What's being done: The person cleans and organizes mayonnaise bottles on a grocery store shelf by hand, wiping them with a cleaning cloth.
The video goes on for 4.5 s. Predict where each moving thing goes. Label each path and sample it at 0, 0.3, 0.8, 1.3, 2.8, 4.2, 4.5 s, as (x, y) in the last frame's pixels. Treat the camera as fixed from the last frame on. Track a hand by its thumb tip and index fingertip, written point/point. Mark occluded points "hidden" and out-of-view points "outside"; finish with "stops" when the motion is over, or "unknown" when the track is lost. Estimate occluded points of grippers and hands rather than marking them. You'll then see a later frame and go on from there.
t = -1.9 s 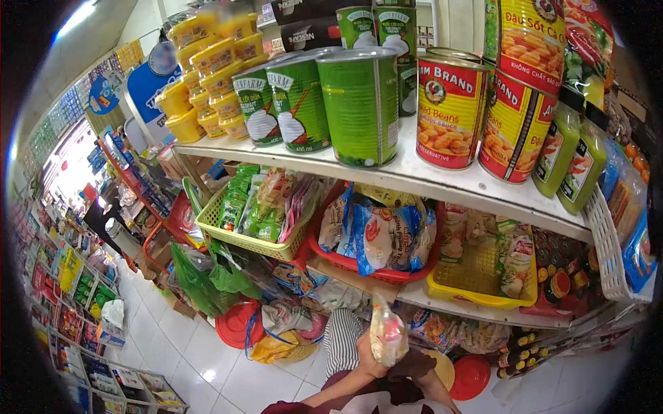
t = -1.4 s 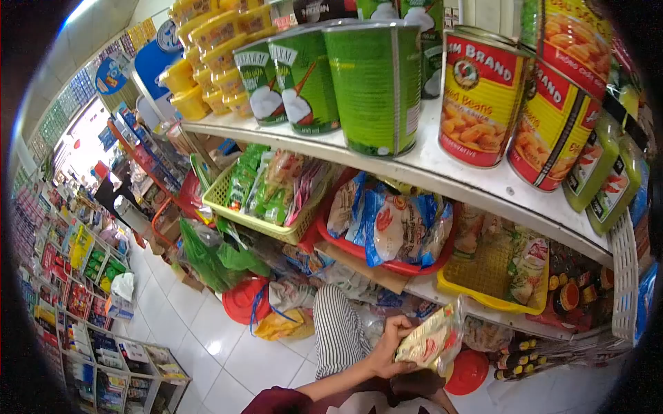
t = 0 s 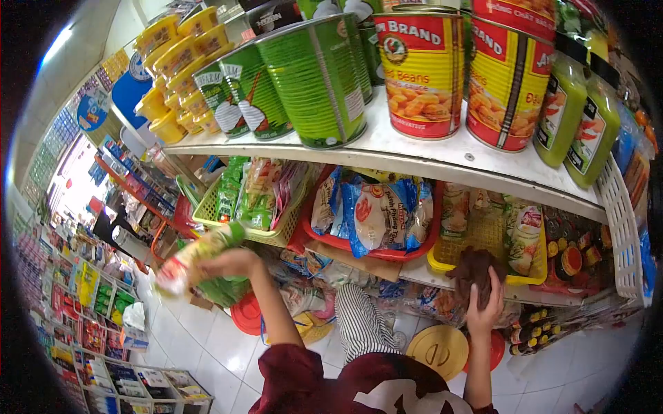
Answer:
brown cleaning cloth: (476, 272) (475, 273) (477, 274) (450, 351) (470, 342) (493, 322) (505, 322)
wrapped mayonnaise bottle with green cap: (197, 259) (220, 185) (231, 190) stops
wrapped mayonnaise bottle with green cap: (455, 212) (455, 212) (455, 212) (459, 193) (488, 248) (475, 359) (469, 356)
left hand: (198, 262)/(192, 258) (222, 184)/(215, 189) (474, 221)/(473, 208) (478, 211)/(471, 209) (482, 286)/(483, 257) (445, 372)/(477, 346) (442, 368)/(461, 347)
right hand: (472, 289)/(490, 271) (474, 287)/(489, 268) (480, 289)/(492, 275) (455, 352)/(464, 341) (473, 352)/(474, 330) (513, 351)/(529, 318) (508, 340)/(522, 315)

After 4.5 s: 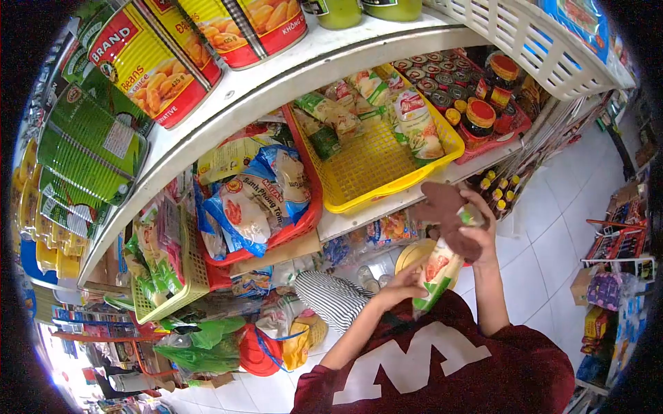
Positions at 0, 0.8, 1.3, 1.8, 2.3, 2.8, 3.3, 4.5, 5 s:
brown cleaning cloth: (448, 215) (449, 226) (406, 241) (420, 284) (410, 337) (401, 338) hidden (389, 296) (372, 283)
wrapped mayonnaise bottle with green cap: (442, 265) (406, 242) (410, 212) (384, 226) (323, 275) (335, 295) (380, 308) (106, 334) (111, 291)
left hand: (424, 295)/(429, 262) (409, 289)/(408, 272) (412, 273)/(401, 259) (400, 271)/(363, 217) (305, 294)/(313, 239) (326, 316)/(347, 267) (388, 313)/(383, 259) (100, 321)/(100, 338) (119, 278)/(98, 298)
right hand: (464, 229)/(462, 196) (452, 224)/(434, 205) (413, 230)/(423, 199) (399, 303)/(407, 238) (418, 324)/(397, 293) (409, 330)/(385, 282) (410, 308)/(399, 257) (388, 286)/(378, 261) (379, 279)/(377, 259)

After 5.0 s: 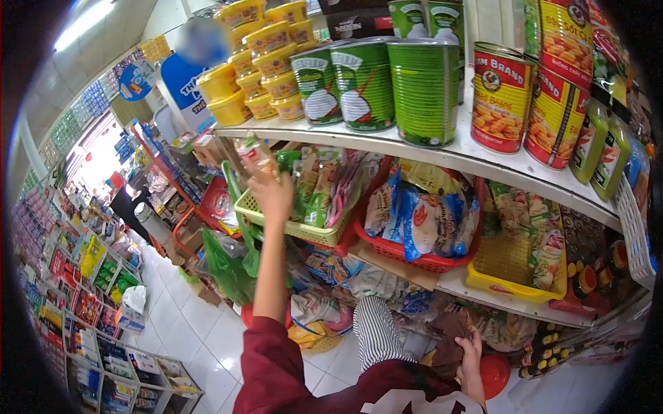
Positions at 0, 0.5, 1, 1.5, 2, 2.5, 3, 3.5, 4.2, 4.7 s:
brown cleaning cloth: (449, 339) (449, 337) (446, 344) (434, 355) (449, 358) (481, 360) (472, 343) (455, 355) (536, 328) (506, 337)
wrapped mayonnaise bottle with green cap: (259, 166) (288, 172) (285, 186) stops
wrapped mayonnaise bottle with green cap: (508, 207) (508, 207) (508, 207) (511, 216) (516, 326) (467, 326) (472, 314) (461, 301) (476, 333) (476, 359)
left hand: (281, 167)/(243, 157) (301, 170)/(287, 163) (442, 355)/(443, 325) (428, 356)/(434, 341) (447, 324)/(464, 319) (469, 343)/(474, 326) (455, 303)/(473, 310) (442, 301)/(465, 300) (474, 335)/(480, 328) (483, 341)/(491, 336)
right hand: (458, 340)/(465, 327) (454, 338)/(452, 328) (448, 350)/(441, 336) (509, 224)/(509, 211) (557, 312)/(554, 308) (497, 335)/(475, 324) (485, 343)/(491, 328) (465, 354)/(464, 333) (553, 332)/(558, 320) (503, 337)/(538, 288)

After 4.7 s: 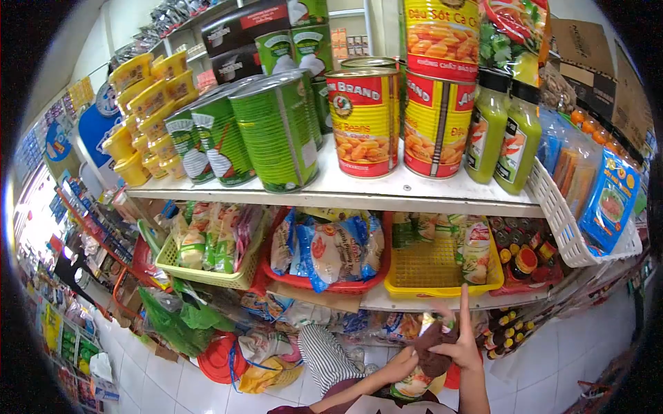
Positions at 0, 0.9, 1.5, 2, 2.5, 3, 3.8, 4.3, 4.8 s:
brown cleaning cloth: (435, 347) (421, 334) hidden hidden hidden hidden (360, 375) stops
wrapped mayonnaise bottle with green cap: (418, 367) (399, 337) (396, 322) (405, 341) (368, 345) (326, 346) (177, 223) (197, 238) (207, 239)
left hand: (420, 350)/(430, 342) (395, 372)/(383, 350) (392, 369)/(372, 343) (384, 362)/(397, 360) (342, 341)/(333, 330) (314, 329)/(315, 319) (179, 217)/(175, 216) (188, 212)/(185, 211) (188, 211)/(174, 215)
right hand: (431, 348)/(461, 292) (417, 326)/(427, 302) unknown

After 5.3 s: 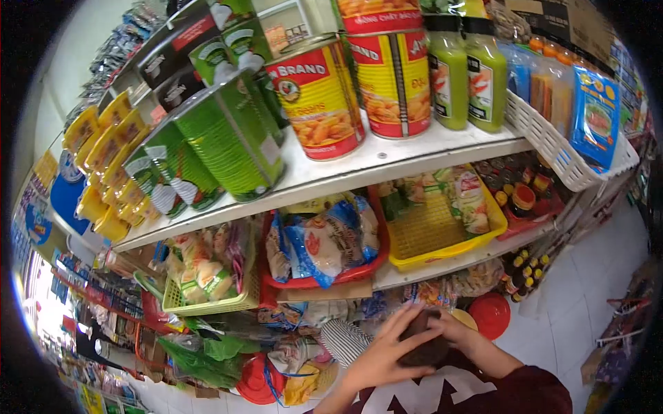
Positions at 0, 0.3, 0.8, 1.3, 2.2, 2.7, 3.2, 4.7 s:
brown cleaning cloth: (423, 339) (422, 325) (414, 325) (412, 324) (366, 368) outside outside outside
wrapped mayonnaise bottle with green cap: (414, 189) (414, 189) (414, 189) (414, 189) (417, 213) outside outside outside
left hand: (424, 366)/(435, 331) (429, 343)/(434, 315) (418, 337)/(421, 311) (410, 333)/(415, 314) (373, 354)/(372, 343) outside outside outside
right hand: (420, 320)/(410, 319) (421, 311)/(408, 316) (415, 316)/(402, 316) (415, 316)/(410, 318) (428, 219)/(420, 210) outside outside outside

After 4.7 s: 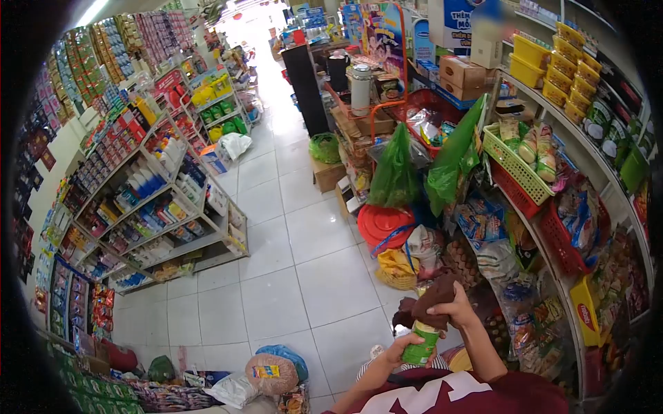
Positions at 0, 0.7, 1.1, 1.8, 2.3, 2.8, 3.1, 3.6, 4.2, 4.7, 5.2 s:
brown cleaning cloth: (430, 302) (372, 346) (355, 357) (379, 355) (405, 314) (450, 342) (455, 352) (459, 347) (391, 344) (368, 402) (361, 404)
wrapped mayonnaise bottle with green cap: (424, 337) (347, 331) (386, 362) (373, 349) (416, 343) (455, 314) (472, 323) (470, 318) (377, 309) (339, 391) (332, 392)
left hand: (421, 339)/(440, 338) (361, 355)/(359, 346) (385, 370)/(381, 361) (374, 358)/(388, 345) (409, 344)/(415, 343) (440, 329)/(446, 329) (456, 343)/(461, 330) (457, 345)/(463, 331) (381, 334)/(382, 330) (347, 403)/(332, 397) (338, 406)/(328, 397)
right hand: (431, 310)/(433, 278) (368, 342)/(356, 315) (366, 354)/(348, 332) (389, 349)/(364, 324) (410, 298)/(408, 288) (458, 335)/(472, 313) (460, 344)/(480, 323) (456, 347)/(468, 332) (393, 351)/(397, 325) (361, 406)/(350, 397) (356, 405)/(339, 395)

